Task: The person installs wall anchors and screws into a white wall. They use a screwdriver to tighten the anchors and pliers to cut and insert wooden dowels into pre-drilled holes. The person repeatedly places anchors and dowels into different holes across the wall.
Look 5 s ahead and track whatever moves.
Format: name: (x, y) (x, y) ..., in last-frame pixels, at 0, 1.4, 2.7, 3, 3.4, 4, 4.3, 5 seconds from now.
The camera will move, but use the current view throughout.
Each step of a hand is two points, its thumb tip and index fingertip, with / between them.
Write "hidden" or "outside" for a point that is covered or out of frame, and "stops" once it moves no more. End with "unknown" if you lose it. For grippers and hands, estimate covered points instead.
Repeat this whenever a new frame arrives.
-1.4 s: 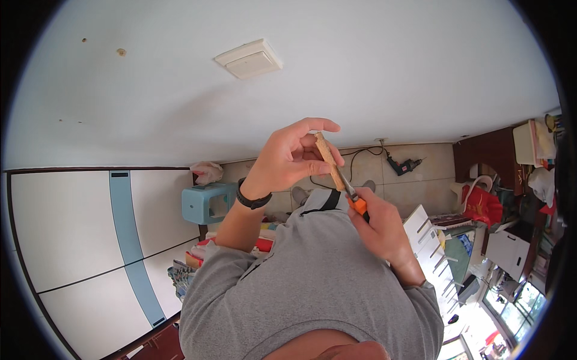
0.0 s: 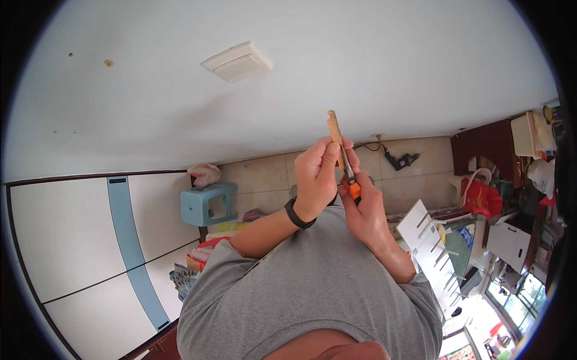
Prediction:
orange-handled needle-nose pliers: (353, 184) (358, 179) (359, 179) (356, 182) (356, 181) (369, 188) (366, 191) (382, 204)
thin wooden strips: (337, 139) (350, 134) (348, 139) (343, 141) (345, 140) (334, 133) (353, 142) (341, 132)
left hand: (335, 143)/(350, 146) (345, 141)/(361, 148) (348, 146)/(349, 144) (342, 146)/(347, 140) (342, 143)/(350, 137) (335, 135)/(345, 134) (347, 142)/(357, 143) (337, 128)/(340, 137)
right hand: (344, 189)/(347, 177) (342, 185)/(343, 175) (349, 182)/(352, 177) (344, 187)/(347, 184) (343, 190)/(345, 188) (359, 199)/(355, 199) (364, 203)/(353, 206) (378, 217)/(359, 204)

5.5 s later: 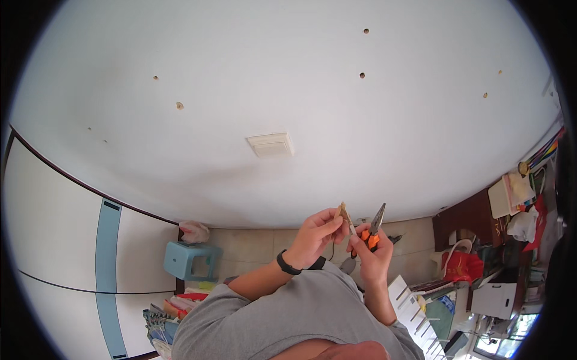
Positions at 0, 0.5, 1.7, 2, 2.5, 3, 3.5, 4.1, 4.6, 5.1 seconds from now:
orange-handled needle-nose pliers: (371, 234) (375, 234) (367, 230) (365, 238) (361, 238) (368, 238) (391, 242) (381, 242) (370, 244) (372, 242)
thin wooden strips: (346, 219) (340, 225) (332, 223) (332, 229) (336, 233) (339, 232) (354, 219) (351, 226) (348, 220) (344, 220)
left hand: (341, 220)/(343, 222) (333, 222)/(340, 222) (334, 225)/(336, 223) (339, 230)/(338, 228) (344, 230)/(342, 230) (344, 230)/(343, 226) (359, 225)/(358, 225) (357, 230)/(358, 231) (351, 228)/(351, 236) (353, 228)/(353, 234)
right hand: (353, 237)/(356, 233) (354, 239)/(359, 232) (345, 232)/(350, 228) (346, 233)/(352, 232) (347, 235)/(350, 234) (351, 237)/(355, 234) (367, 246)/(374, 239) (362, 243)/(365, 240) (351, 244)/(357, 242) (353, 242)/(359, 239)

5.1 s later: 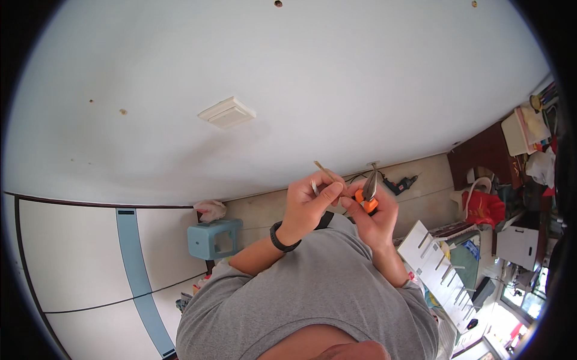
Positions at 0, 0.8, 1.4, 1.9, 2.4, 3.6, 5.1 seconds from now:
orange-handled needle-nose pliers: (367, 197) (364, 206) (370, 204) (375, 195) (375, 187) (255, 197) (233, 203)
thin wooden strips: (329, 175) (328, 181) (337, 184) (333, 186) (331, 187) (137, 198) (106, 167)
left hand: (339, 184)/(342, 190) (337, 190)/(339, 195) (339, 191)/(342, 203) (337, 196)/(342, 195) (346, 194)/(341, 197) (136, 192)/(135, 192) (103, 162)/(97, 165)
right hand: (345, 199)/(351, 195) (343, 204)/(350, 201) (346, 206)/(352, 202) (348, 201)/(360, 196) (354, 201)/(355, 191) (251, 209)/(249, 203) (230, 215)/(229, 208)

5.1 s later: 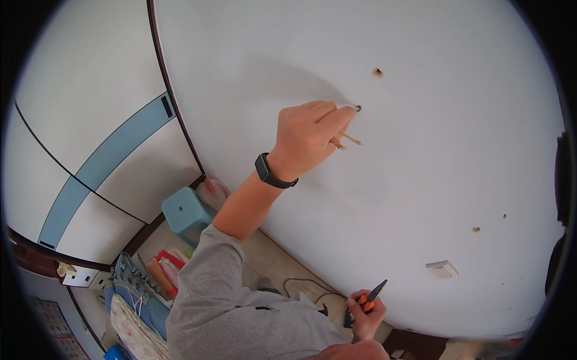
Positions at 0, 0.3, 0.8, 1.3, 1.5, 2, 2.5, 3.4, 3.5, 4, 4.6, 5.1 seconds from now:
orange-handled needle-nose pliers: (369, 300) (368, 301) (358, 307) (384, 338) (390, 345) (393, 348) (389, 351) (391, 347) stops
thin wooden strips: (344, 133) (335, 129) (342, 241) (387, 306) (398, 316) (403, 328) (402, 331) (399, 327) stops
left hand: (339, 116)/(348, 116) (335, 115)/(339, 114) (353, 242)/(350, 246) (393, 317)/(391, 316) (402, 327)/(399, 327) (404, 335)/(402, 333) (400, 336)/(403, 335) (396, 333)/(399, 331) (397, 333)/(400, 332) stops
right hand: (350, 302)/(355, 296) (351, 301)/(355, 296) (351, 307)/(346, 303) (377, 345)/(377, 333) (385, 351)/(385, 341) (389, 354)/(387, 347) outside/(382, 351) (388, 354)/(382, 348) stops

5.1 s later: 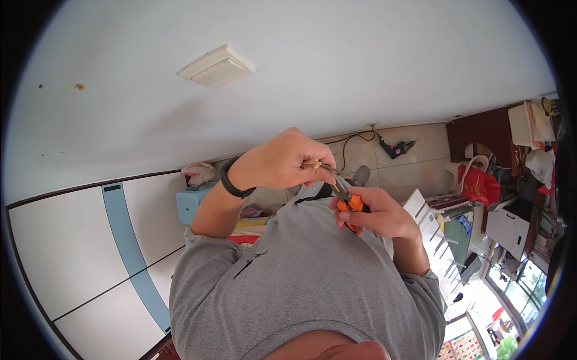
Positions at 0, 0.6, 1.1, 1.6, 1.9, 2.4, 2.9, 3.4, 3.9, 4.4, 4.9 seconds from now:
orange-handled needle-nose pliers: (346, 198) (355, 186) (370, 177) (371, 179) (370, 176) (368, 173) (367, 172) (366, 174) (365, 177) (363, 177) (356, 182)
thin wooden strips: (317, 166) (294, 136) (320, 156) (330, 157) (336, 161) (337, 157) (338, 155) (340, 157) (339, 161) (338, 161) (332, 162)
left hand: (326, 178)/(326, 173) (307, 134)/(317, 140) (330, 148)/(339, 158) (350, 163)/(352, 158) (354, 165)/(356, 158) (353, 163)/(355, 161) (353, 161)/(354, 163) (352, 164)/(351, 163) (351, 168)/(352, 167) (350, 168)/(350, 166) (347, 169)/(350, 162)
right hand: (341, 216)/(334, 210) (349, 198)/(347, 188) (361, 186)/(365, 173) (363, 186)/(366, 173) (363, 181)/(367, 167) (360, 178)/(363, 163) (359, 180)/(362, 165) (356, 181)/(361, 169) (356, 184)/(360, 173) (353, 182)/(357, 174) (344, 188)/(349, 181)

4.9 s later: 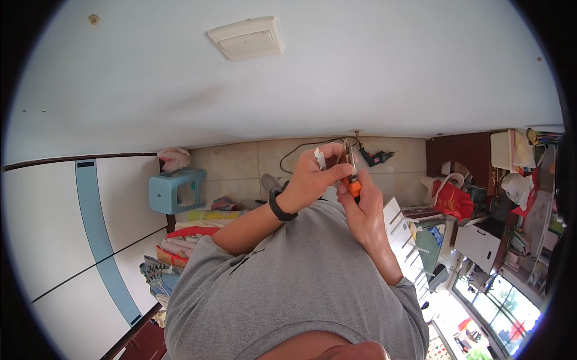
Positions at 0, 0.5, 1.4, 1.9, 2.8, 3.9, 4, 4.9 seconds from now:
orange-handled needle-nose pliers: (353, 180) (352, 180) (343, 177) stops
thin wooden strips: (334, 157) (333, 158) (332, 153) (332, 155) (321, 156) (327, 149) (331, 147) (332, 154)
left hand: (350, 166)/(352, 160) (348, 167)/(351, 159) (337, 155)/(342, 160) (335, 157)/(341, 165) (335, 156)/(332, 157) (336, 151)/(333, 153) (336, 151)/(336, 152) (335, 148)/(343, 159)
right hand: (342, 185)/(346, 178) (340, 184)/(344, 180) (328, 182)/(333, 185) (328, 187)/(329, 187) (338, 185)/(344, 169) (339, 185)/(344, 173) (339, 184)/(344, 174) (334, 184)/(337, 179)

